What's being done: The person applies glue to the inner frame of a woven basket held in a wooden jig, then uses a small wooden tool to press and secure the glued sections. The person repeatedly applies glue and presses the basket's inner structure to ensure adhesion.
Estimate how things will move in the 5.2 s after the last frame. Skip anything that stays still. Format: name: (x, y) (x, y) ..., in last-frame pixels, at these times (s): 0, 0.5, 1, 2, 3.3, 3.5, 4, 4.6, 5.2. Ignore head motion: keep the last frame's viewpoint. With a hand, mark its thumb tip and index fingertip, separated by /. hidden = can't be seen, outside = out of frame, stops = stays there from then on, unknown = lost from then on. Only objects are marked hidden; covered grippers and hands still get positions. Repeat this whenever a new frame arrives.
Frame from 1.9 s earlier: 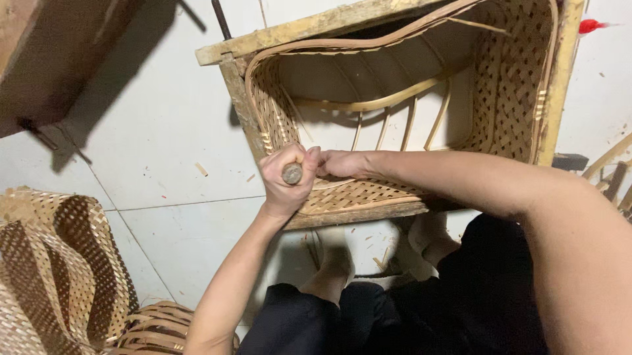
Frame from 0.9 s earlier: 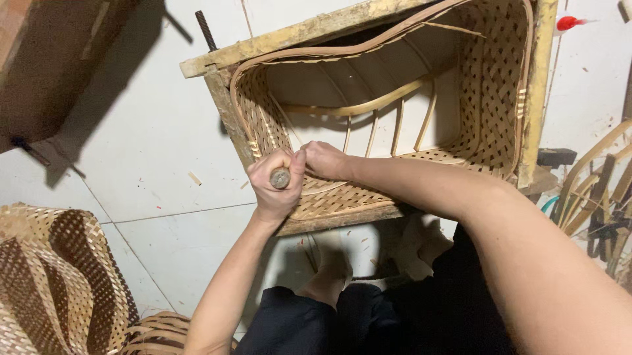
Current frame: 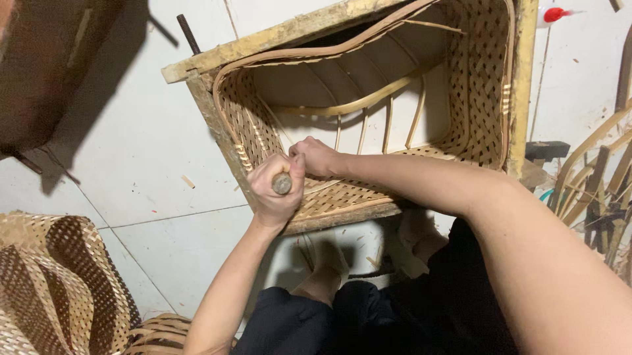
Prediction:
wooden-handled knife: (282, 183) (278, 179) (276, 180) (286, 190) (276, 183) (285, 177) (289, 174) (278, 160) (276, 169)
left hand: (300, 156)/(294, 179) (299, 155)/(292, 177) (298, 152)/(289, 176) (306, 160)/(298, 181) (300, 157)/(293, 176) (313, 165)/(296, 182) (319, 158)/(302, 176) (307, 150)/(295, 169) (306, 159)/(292, 174)
right hand: (294, 163)/(295, 164) (291, 165)/(298, 166) (291, 165)/(295, 167) (291, 166)/(294, 162) (290, 165)/(291, 155) (293, 174)/(276, 156) (292, 176)/(283, 157) (299, 168)/(299, 163) (290, 163)/(288, 161)

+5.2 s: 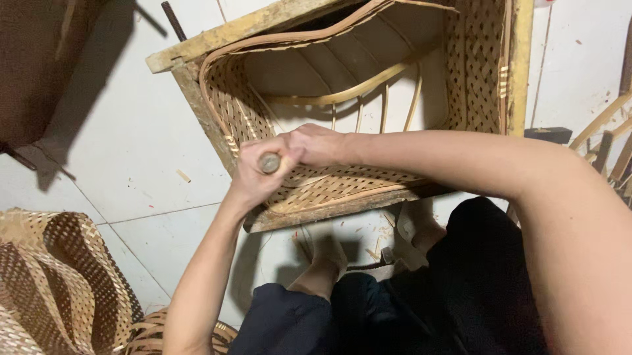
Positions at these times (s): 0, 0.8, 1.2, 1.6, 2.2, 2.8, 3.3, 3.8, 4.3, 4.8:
woven basket in yellow-edged wooden jig: (355, 99) (355, 99) (355, 99) (355, 99) (355, 99) (341, 106) (323, 104) (279, 60) (269, 65) (345, 106)
wooden-handled knife: (269, 163) (264, 165) (264, 169) (279, 183) (296, 189) outside (562, 75) (497, 36) stops
flat bamboo strip: hidden hidden hidden hidden hidden hidden hidden hidden (578, 165) outside
left hand: (297, 151)/(283, 167) (282, 136)/(279, 162) (284, 139)/(282, 166) (302, 155)/(297, 177) (392, 208)/(366, 209) (257, 165)/(247, 148) (372, 206)/(394, 177) (312, 190)/(345, 160) (379, 207)/(382, 177) (385, 224)/(399, 216)
right hand: (284, 156)/(283, 154) (288, 155)/(292, 154) (292, 154)/(292, 151) (298, 154)/(299, 153) (296, 137)/(315, 168) (621, 26)/outside (514, 78)/(519, 66) outside (616, 86)/(626, 89) outside

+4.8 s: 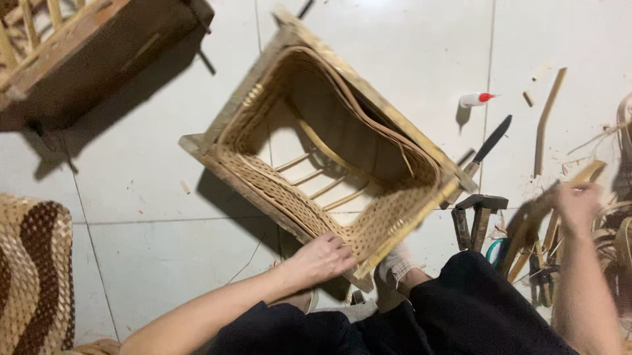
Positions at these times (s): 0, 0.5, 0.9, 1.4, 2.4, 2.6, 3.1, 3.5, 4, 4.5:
woven basket in yellow-edged wooden jig: (326, 158) (314, 148) stops
flat bamboo strip: (538, 212) (384, 184) (245, 146) (270, 146) (271, 138) (279, 139) (295, 165) (293, 165) (291, 164) (290, 161)
left hand: (343, 253)/(356, 247) (342, 164)/(344, 139) (326, 180)/(334, 180) (322, 170)/(332, 171) (329, 177)/(319, 162) (327, 175)/(324, 166) (326, 169)/(333, 168) (328, 167)/(336, 168) (328, 163)/(338, 167) (333, 164)/(343, 171)
right hand: (560, 187)/(570, 183) (428, 68)/(423, 56) (274, 130)/(276, 128) (314, 146)/(315, 139) (267, 124)/(278, 121) (287, 124)/(280, 117) (286, 140)/(288, 132) (286, 140)/(286, 132) (288, 145)/(289, 141) (280, 138)/(287, 133)

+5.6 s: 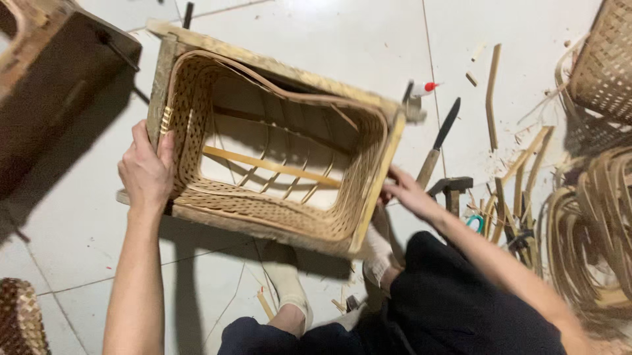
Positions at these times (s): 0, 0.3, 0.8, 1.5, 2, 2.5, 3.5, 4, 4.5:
woven basket in yellow-edged wooden jig: (276, 143) (251, 145) (291, 138) (290, 133) stops
white glue bottle with red cap: (423, 90) (423, 90) (447, 62) (256, 164) (247, 168) (244, 171) (242, 179) (244, 179) (244, 187)
left hand: (170, 134)/(153, 124) (157, 165)/(141, 166) (207, 193)/(182, 188) stops
right hand: (381, 184)/(376, 164) (393, 121)/(393, 118) (429, 66)/(442, 51) (271, 160)/(243, 149) (263, 164)/(239, 152) (256, 163)/(239, 156) (252, 172)/(239, 168) (254, 172)/(238, 171) (255, 178)/(242, 177)

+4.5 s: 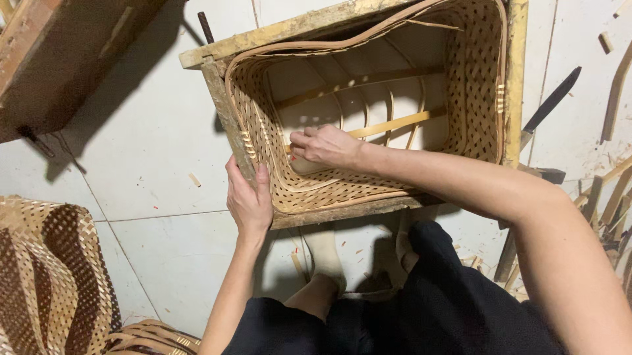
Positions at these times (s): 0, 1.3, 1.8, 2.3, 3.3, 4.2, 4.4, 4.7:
woven basket in yellow-edged wooden jig: (365, 106) (365, 106) (365, 106) (379, 123) (347, 124) (347, 124) (347, 124) (363, 60)
white glue bottle with red cap: (298, 153) (595, 60) (583, 65) (589, 54) (607, 23) stops
left hand: (262, 164)/(237, 151) (241, 150)/(232, 133) (257, 153)/(210, 128) (273, 56)/outside (372, 59)/(345, 15) (267, 139)/(241, 121) (276, 138)/(263, 117) (281, 83)/(267, 64)
right hand: (312, 147)/(298, 144) (584, 63)/(621, 50) (593, 78)/(631, 53) (557, 11)/outside outside unknown

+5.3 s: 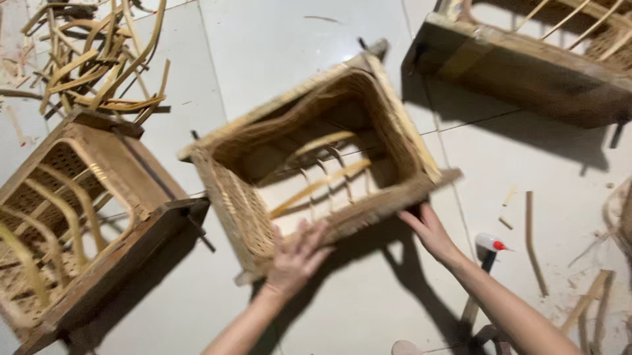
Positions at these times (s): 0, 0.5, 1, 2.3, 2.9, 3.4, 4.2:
woven basket in yellow-edged wooden jig: (314, 166) (205, 3) (209, 13) stops
ribbed basket in brown wooden jig: (538, 39) (520, 27) (509, 28) (349, 211) (279, 254) (280, 270) (288, 298)
hammer: (496, 337) (496, 337) (496, 337) (496, 337) (474, 320) (477, 318) (284, 238)
left hand: (323, 249)/(330, 238) (252, 91)/(261, 71) (333, 153)/(343, 139) (278, 279)/(289, 267) (290, 332)/(303, 307) (280, 353)/(305, 324) (204, 286)/(182, 271)
right hand: (400, 210)/(399, 199) (481, 59)/(505, 22) (432, 60)/(452, 41) (363, 292)/(358, 277) (471, 344)/(491, 333) (474, 339)/(490, 331) (295, 268)/(286, 245)

